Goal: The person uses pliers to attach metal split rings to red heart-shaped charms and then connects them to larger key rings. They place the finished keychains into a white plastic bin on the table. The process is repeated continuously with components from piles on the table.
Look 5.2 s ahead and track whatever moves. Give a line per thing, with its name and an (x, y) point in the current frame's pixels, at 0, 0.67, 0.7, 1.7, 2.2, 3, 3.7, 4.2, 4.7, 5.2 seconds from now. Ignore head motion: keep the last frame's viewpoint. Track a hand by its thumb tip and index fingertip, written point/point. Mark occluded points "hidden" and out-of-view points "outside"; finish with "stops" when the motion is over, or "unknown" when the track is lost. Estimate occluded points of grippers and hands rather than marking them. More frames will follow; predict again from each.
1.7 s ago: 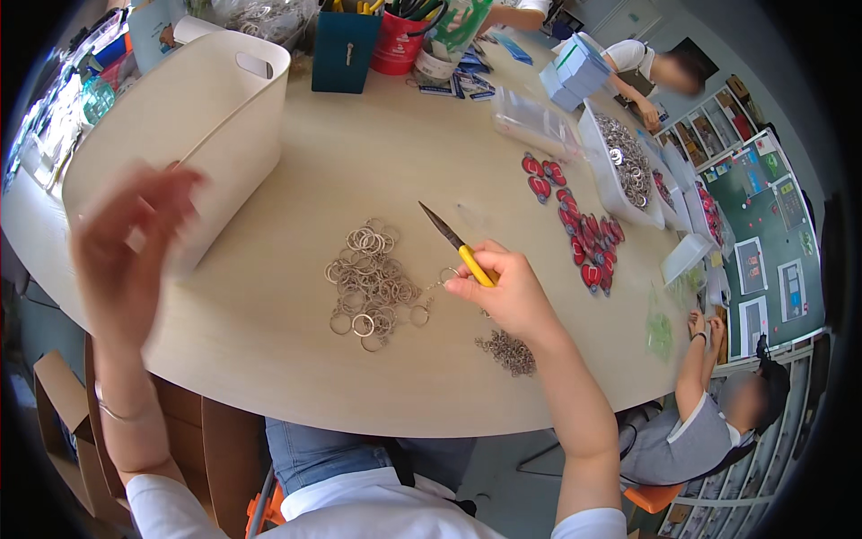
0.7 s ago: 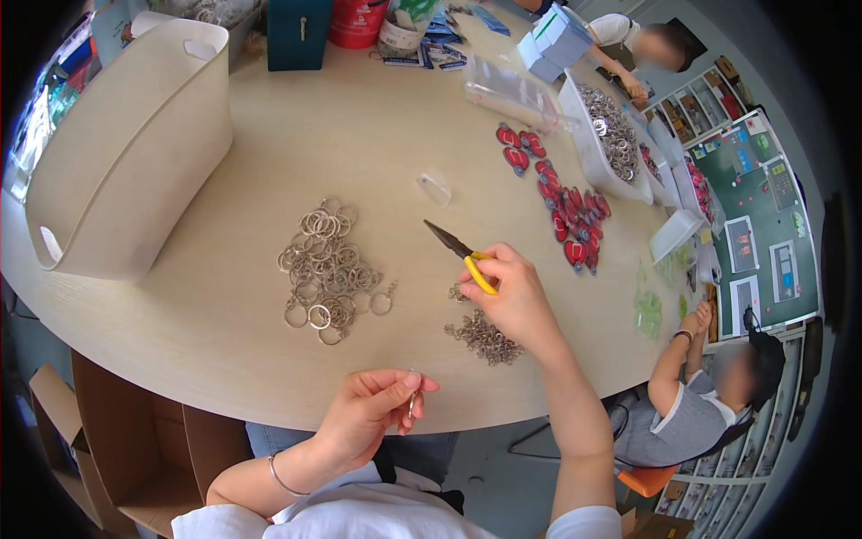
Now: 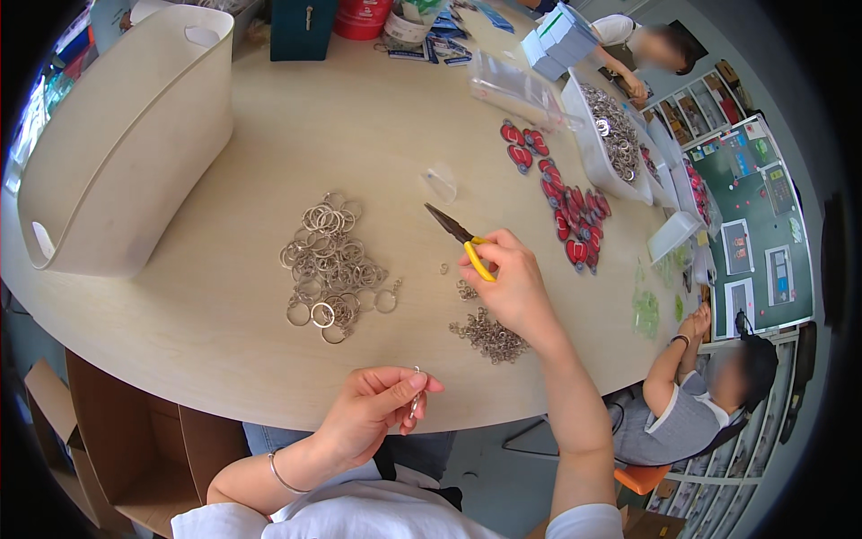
yellow-handled pliers: (466, 240) (464, 239) (465, 240) (456, 330) (467, 338) (448, 324) (471, 321) (536, 218) (570, 168) (529, 308)
metal key ring with chain: (415, 399) (416, 404) (416, 404) (409, 403) (407, 419) (418, 421) (422, 405) (406, 385) (417, 382) hidden
red heart-shaped charm: hidden hidden hidden hidden hidden hidden hidden hidden (553, 187) (467, 359)
left hand: (417, 375)/(437, 391) (420, 378)/(441, 391) (421, 377)/(441, 389) (428, 377)/(432, 385) (436, 392)/(448, 400) (433, 396)/(439, 390) (424, 380)/(429, 372) (408, 361)/(412, 364) (409, 366)/(420, 360) (418, 380)/(427, 379)
right hand: (466, 271)/(469, 260) (462, 270)/(471, 269) (462, 272)/(471, 272) (446, 374)/(461, 363) (445, 389)/(454, 372) (441, 388)/(445, 385) (435, 368)/(440, 364) (513, 240)/(513, 232) (555, 177)/(564, 184) (493, 347)/(496, 348)

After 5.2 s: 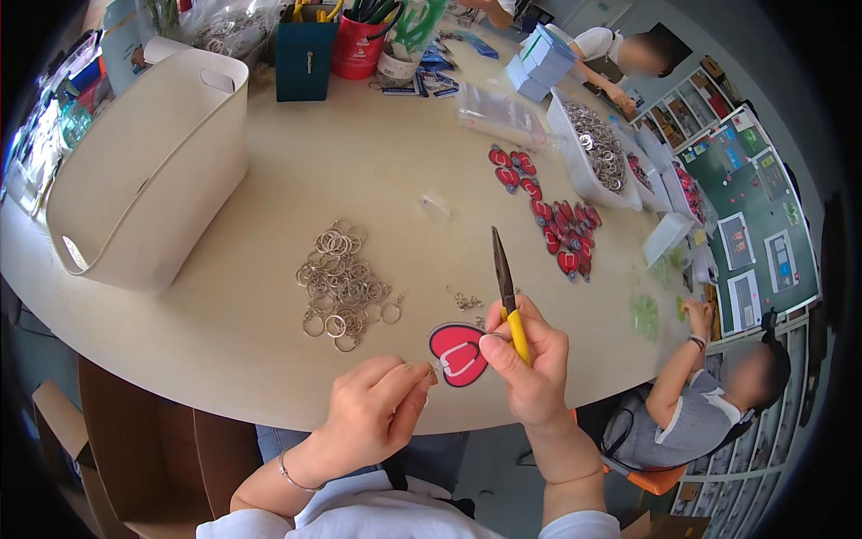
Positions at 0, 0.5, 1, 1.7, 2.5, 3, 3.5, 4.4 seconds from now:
yellow-handled pliers: (510, 306) (506, 317) (470, 333) (490, 388) (489, 375) (483, 381) (483, 389) (502, 400)
small metal split ring: (435, 368) (430, 371) (425, 370) (418, 381) hidden hidden hidden hidden
red heart-shaped charm: (459, 354) (454, 363) (445, 368) (424, 394) (422, 362) (413, 356) (414, 350) (435, 362)
left hand: (419, 378)/(426, 376) (420, 387)/(421, 376) (402, 387)/(414, 368) (394, 384)/(406, 375) (403, 373)/(424, 343) (411, 366)/(409, 347) (405, 365)/(403, 345) (415, 377)/(424, 360)
right hand: (481, 341)/(485, 345) (475, 353)/(483, 351) (457, 369)/(471, 365) (492, 411)/(514, 397) (501, 403)/(522, 397) (497, 410)/(519, 404) (498, 415)/(516, 411) (509, 425)/(533, 419)

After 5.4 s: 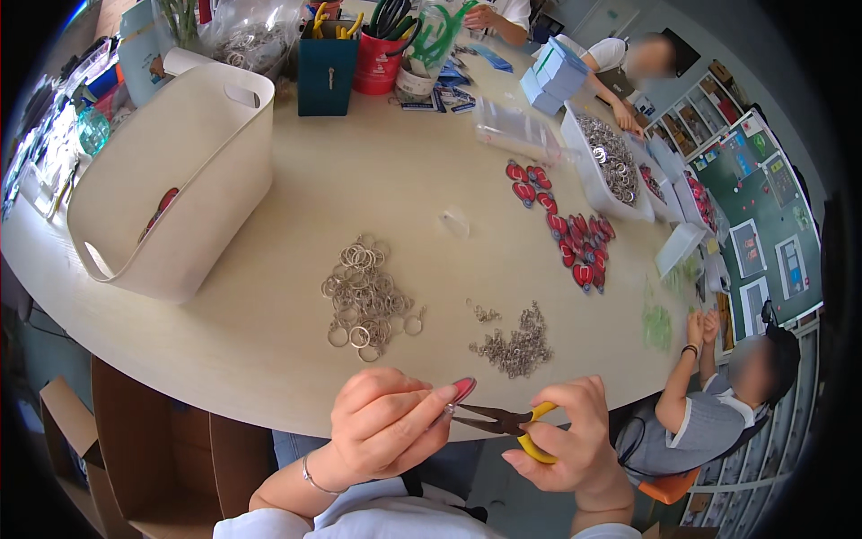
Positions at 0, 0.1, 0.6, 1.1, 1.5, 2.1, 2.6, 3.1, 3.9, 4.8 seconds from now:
yellow-handled pliers: (513, 423) (509, 424) (501, 435) (495, 442) (493, 445) (499, 443) (502, 440) (438, 258) (451, 268) (498, 350)
red heart-shaped charm: (461, 391) (461, 393) (461, 401) (456, 404) (451, 403) (447, 401) (449, 402) (108, 149) hidden hidden
metal key ring with chain: hidden hidden hidden hidden hidden hidden hidden hidden (429, 306) (474, 379)
left hand: (436, 408)/(454, 389) (435, 412)/(453, 391) (435, 422)/(455, 399) (438, 428)/(449, 403) (436, 430)/(444, 402) (431, 417)/(447, 406) (429, 421)/(448, 401) (88, 175)/(90, 149) (395, 355)/(424, 370) (449, 377)/(468, 381)
right hand: (503, 454)/(529, 437) (498, 456)/(525, 439) (487, 457)/(519, 447) (482, 459)/(518, 454) (477, 456)/(511, 454) (484, 463)/(518, 457) (491, 453)/(526, 449) (425, 301)/(429, 284) (436, 311)/(447, 303) (480, 382)/(491, 374)

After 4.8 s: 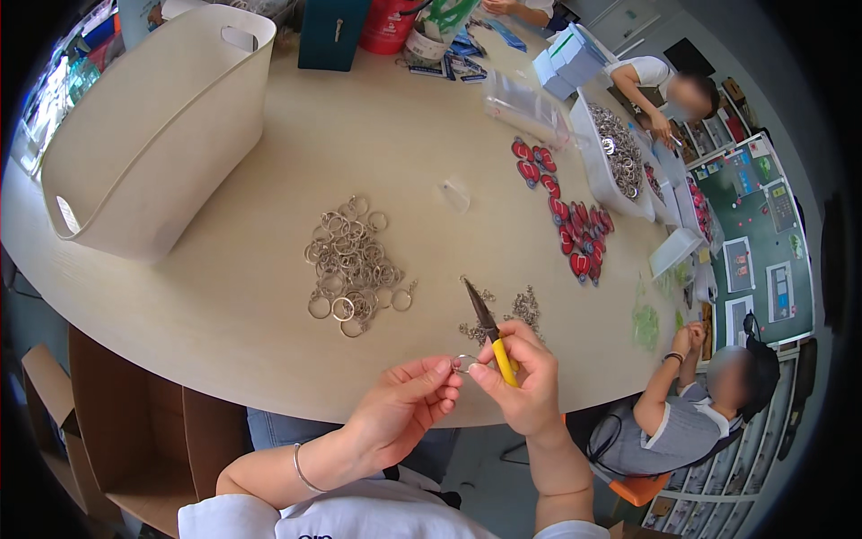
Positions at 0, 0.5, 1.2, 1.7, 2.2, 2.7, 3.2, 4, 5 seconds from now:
yellow-handled pliers: (493, 336) (525, 333) (540, 315) (544, 327) (552, 351) (567, 365) (568, 373) (575, 376) (590, 365)
metal key ring with chain: (465, 364) (485, 362) (508, 344) (507, 362) (509, 380) (514, 389) (516, 393) (519, 401) (540, 389)
left hand: (438, 360)/(458, 366) (426, 352)/(444, 371) (448, 371)/(481, 371) (474, 362)/(489, 366) (467, 371)/(480, 369) (467, 382)/(475, 376) (472, 392)/(478, 362) (491, 416)/(500, 393) (485, 405)/(491, 399)
right hand: (472, 368)/(483, 360) (492, 368)/(499, 362) (513, 345)/(522, 344) (514, 364)/(524, 358) (511, 385)/(523, 378) (514, 394)/(529, 386) (512, 398)/(529, 391) (515, 403)/(533, 396) (539, 395)/(552, 387)

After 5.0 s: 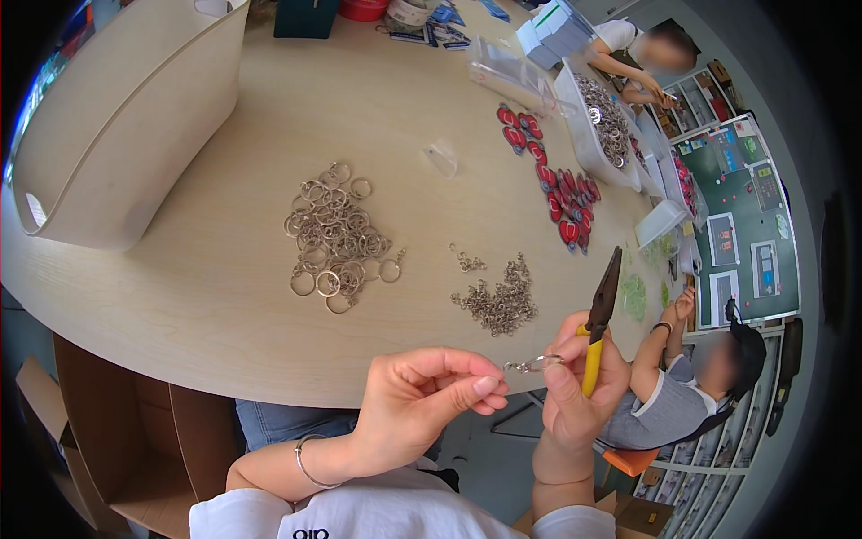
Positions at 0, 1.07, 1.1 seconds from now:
yellow-handled pliers: (595, 334) (706, 328) (709, 335)
metal key ring with chain: (544, 361) (683, 324) (685, 331)
right hand: (543, 368)/(555, 358) (679, 331)/(682, 335) (684, 338)/(686, 342)

